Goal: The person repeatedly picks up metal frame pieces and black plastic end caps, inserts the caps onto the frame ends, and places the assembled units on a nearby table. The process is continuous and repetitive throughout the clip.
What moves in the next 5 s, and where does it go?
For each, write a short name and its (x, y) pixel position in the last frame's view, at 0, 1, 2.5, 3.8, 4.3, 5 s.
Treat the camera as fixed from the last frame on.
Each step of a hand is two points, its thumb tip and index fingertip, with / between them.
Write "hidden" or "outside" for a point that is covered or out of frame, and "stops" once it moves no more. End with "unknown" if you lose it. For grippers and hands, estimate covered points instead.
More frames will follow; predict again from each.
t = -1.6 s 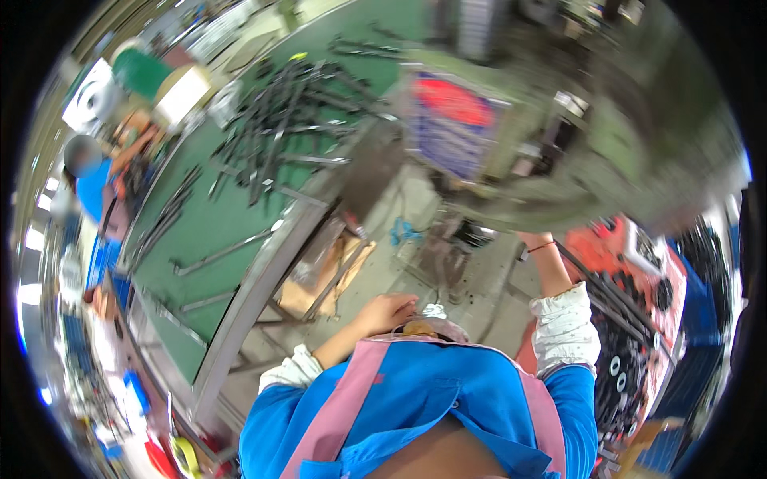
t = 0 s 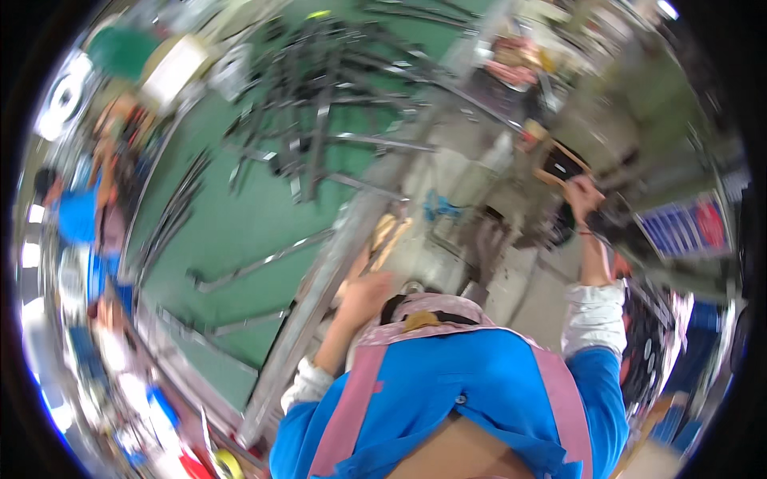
bent metal tube with round bracket: (342, 180) (342, 180) (342, 180) (331, 230) (384, 223) (393, 246)
black hinge joint with white ring: hidden hidden hidden (625, 373) (582, 335) (526, 319)
left hand: (385, 287)/(385, 277) (347, 246)/(347, 236) (231, 208)/(214, 206) (335, 245)/(340, 229) (396, 243)/(399, 228) (436, 270)/(452, 255)
right hand: (567, 182)/(567, 182) (564, 227)/(559, 230) (605, 365)/(605, 366) (614, 355)/(622, 356) (581, 344)/(584, 334) (515, 328)/(534, 302)

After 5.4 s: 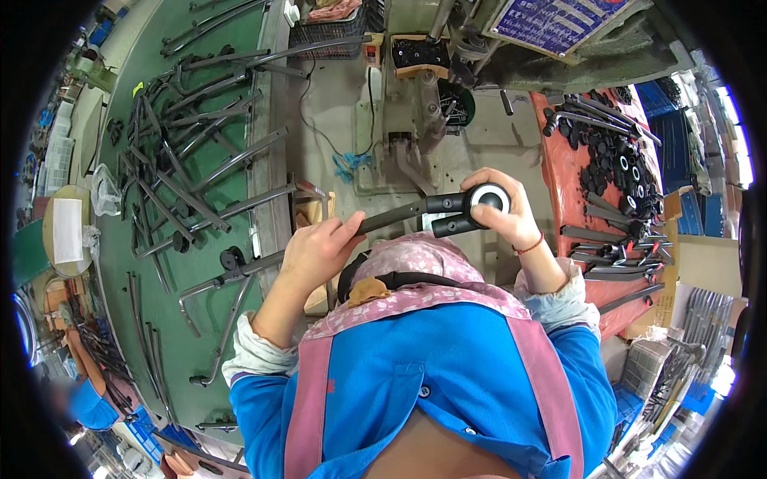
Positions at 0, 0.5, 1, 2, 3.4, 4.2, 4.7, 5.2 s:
bent metal tube with round bracket: (306, 248) (310, 225) (301, 162) (300, 151) (317, 272) (319, 264) (315, 260) (309, 249)
black hinge joint with white ring: (476, 206) (470, 173) (468, 117) (467, 120) (457, 179) (454, 178) (459, 192) (455, 184)
left hand: (359, 240)/(362, 216) (376, 207)/(379, 182) (393, 133)/(392, 112) (333, 148)/(322, 133) (366, 252)/(355, 236) (367, 246)/(357, 230) (365, 247)/(357, 229) (356, 238)/(349, 220)
right hand: (472, 214)/(465, 190) (463, 163)/(456, 150) (481, 114)/(468, 92) (481, 111)/(475, 105) (424, 59)/(428, 56) (440, 59)/(441, 53) (445, 68)/(446, 58) (457, 112)/(453, 104)

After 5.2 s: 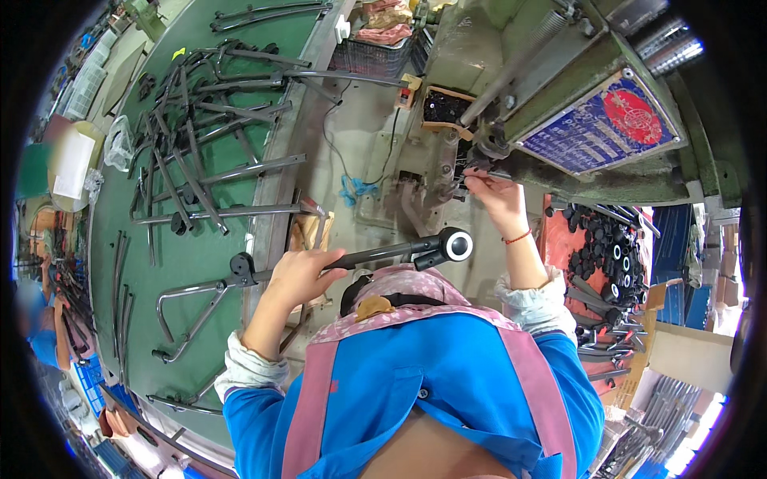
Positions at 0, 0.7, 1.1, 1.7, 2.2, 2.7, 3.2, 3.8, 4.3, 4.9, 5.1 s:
bent metal tube with round bracket: (297, 269) (287, 275) (321, 269) (362, 273) (303, 256) (255, 249) (256, 251) (254, 255) (257, 255) (282, 255) (308, 255)
black hinge joint with white ring: (447, 247) (444, 258) (441, 268) (503, 286) (462, 280) (404, 263) (392, 261) (392, 274) (399, 275) (437, 278) (478, 279)
bent metal tube with black end cap: (201, 321) (201, 321) (201, 321) (201, 321) (201, 321) (162, 361) (197, 324) (224, 296) (249, 298) (283, 309) (335, 313)
left hand: (344, 274)/(341, 255) (337, 284)/(337, 263) (346, 279)/(351, 261) (409, 288)/(410, 269) (261, 292)/(256, 285) (228, 291)/(220, 285) (301, 299)/(298, 287) (311, 305)/(311, 291) (334, 307)/(333, 294) (349, 308)/(350, 288) (350, 298)/(345, 251)
right hand: (468, 181)/(466, 171) (474, 202)/(477, 190) (500, 282)/(503, 280) (514, 294)/(515, 274) (460, 281)/(450, 265) (399, 253)/(393, 249) (393, 241)/(384, 246) (388, 266)/(383, 258) (393, 271)/(389, 260) (428, 277)/(429, 263) (468, 283)/(468, 261)

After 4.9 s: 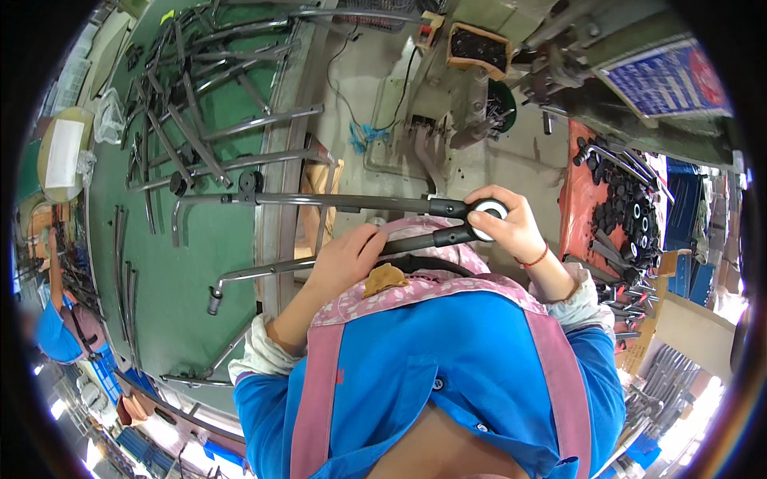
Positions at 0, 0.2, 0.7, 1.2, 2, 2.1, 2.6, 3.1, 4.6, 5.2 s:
bent metal tube with round bracket: (300, 200) (333, 197) (335, 139) (336, 104) (335, 87) (336, 89) (332, 99) (319, 92) (328, 204) (362, 219)
black hinge joint with white ring: (477, 220) (523, 222) (526, 130) (506, 116) (497, 113) (496, 116) (500, 124) (507, 120) (504, 218) (529, 185)
bent metal tube with black end cap: (330, 259) (368, 255) (382, 165) (372, 123) (368, 104) (368, 107) (366, 115) (344, 117) (342, 233) (389, 237)
left hand: (376, 257)/(379, 234) (378, 245)/(375, 190) (376, 156)/(404, 107) (370, 124)/(403, 78) (372, 108)/(405, 65) (370, 111)/(401, 66) (370, 124)/(397, 85) (319, 125)/(324, 82) (338, 235)/(359, 197) (378, 239)/(385, 206)
right hand: (468, 219)/(466, 204) (514, 226)/(513, 203) (535, 117)/(528, 104) (524, 101)/(523, 85) (533, 101)/(535, 80) (532, 102)/(535, 81) (529, 105)/(534, 81) (528, 101)/(535, 75) (523, 77)/(519, 77) (467, 55)/(469, 54)

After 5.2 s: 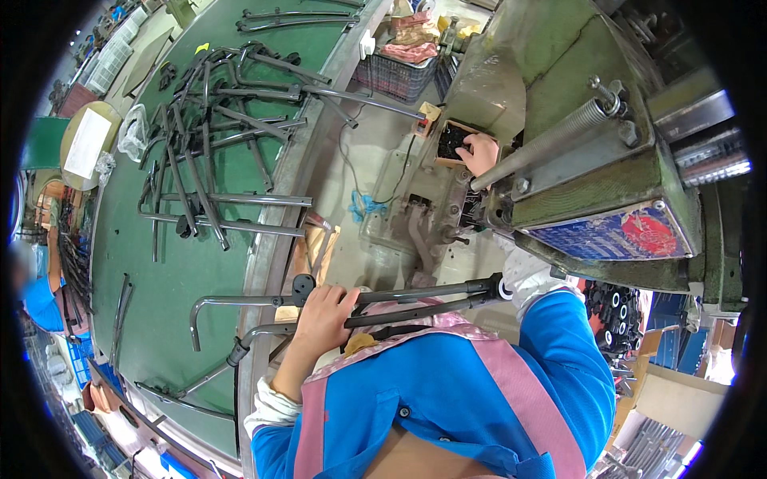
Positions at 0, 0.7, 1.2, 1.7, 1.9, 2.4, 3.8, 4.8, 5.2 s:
bent metal tube with round bracket: (336, 299) (326, 300) (326, 300) (322, 301) (320, 297) (369, 305) (449, 369) (430, 351) (433, 347)
black hinge joint with white ring: (494, 287) (490, 299) (490, 304) (483, 318) (475, 322) (492, 326) hidden (575, 404) hidden
bent metal tube with black end cap: (354, 321) (345, 323) (346, 325) (337, 326) (339, 326) (377, 326) (446, 397) (428, 378) (431, 371)
left hand: (347, 319)/(357, 292) (341, 320)/(352, 295) (337, 320)/(348, 297) (331, 321)/(344, 297) (322, 310)/(342, 298) (366, 318)/(379, 297) (469, 391)/(483, 379) (416, 372)/(427, 329) (415, 364)/(440, 321)
right hand: (463, 147)/(465, 147) (480, 150)/(482, 148) (480, 215)/(476, 211) (471, 221)/(467, 220) (461, 268)/(468, 262) (528, 390)/(530, 388) (478, 367)/(480, 344) (462, 354)/(462, 347) (466, 352)/(466, 340)

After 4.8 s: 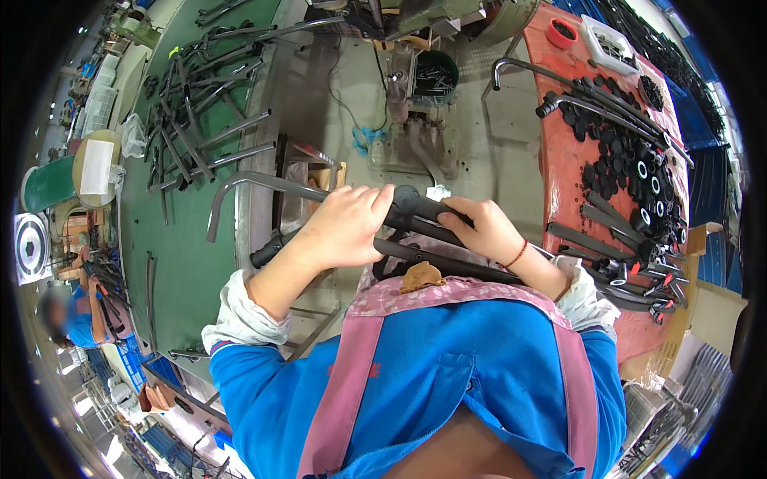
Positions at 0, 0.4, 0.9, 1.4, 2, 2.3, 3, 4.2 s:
bent metal tube with round bracket: (401, 218) (401, 210) (369, 151) (383, 103) (393, 90) (396, 95) (397, 93) (444, 194)
black hinge joint with white ring: (611, 273) hidden hidden hidden hidden hidden hidden (600, 293)
bent metal tube with black end cap: (407, 253) (405, 240) (372, 178) (387, 126) (400, 114) (400, 119) (397, 120) (437, 224)
curved flat black bar: (518, 244) (521, 232) (501, 163) (526, 107) (530, 101) (530, 104) (536, 131) (578, 249)
left hand: (389, 246)/(387, 189) (387, 236)/(396, 174) (352, 172)/(364, 120) (362, 121)/(376, 66) (375, 108)/(378, 75) (374, 112)/(384, 84) (356, 113)/(363, 75) (385, 209)/(411, 174)
right hand: (442, 218)/(443, 212) (442, 210)/(442, 200) (405, 145)/(412, 139) (423, 97)/(429, 82) (433, 85)/(433, 69) (434, 89)/(432, 74) (465, 135)/(467, 85) (505, 244)/(504, 196)

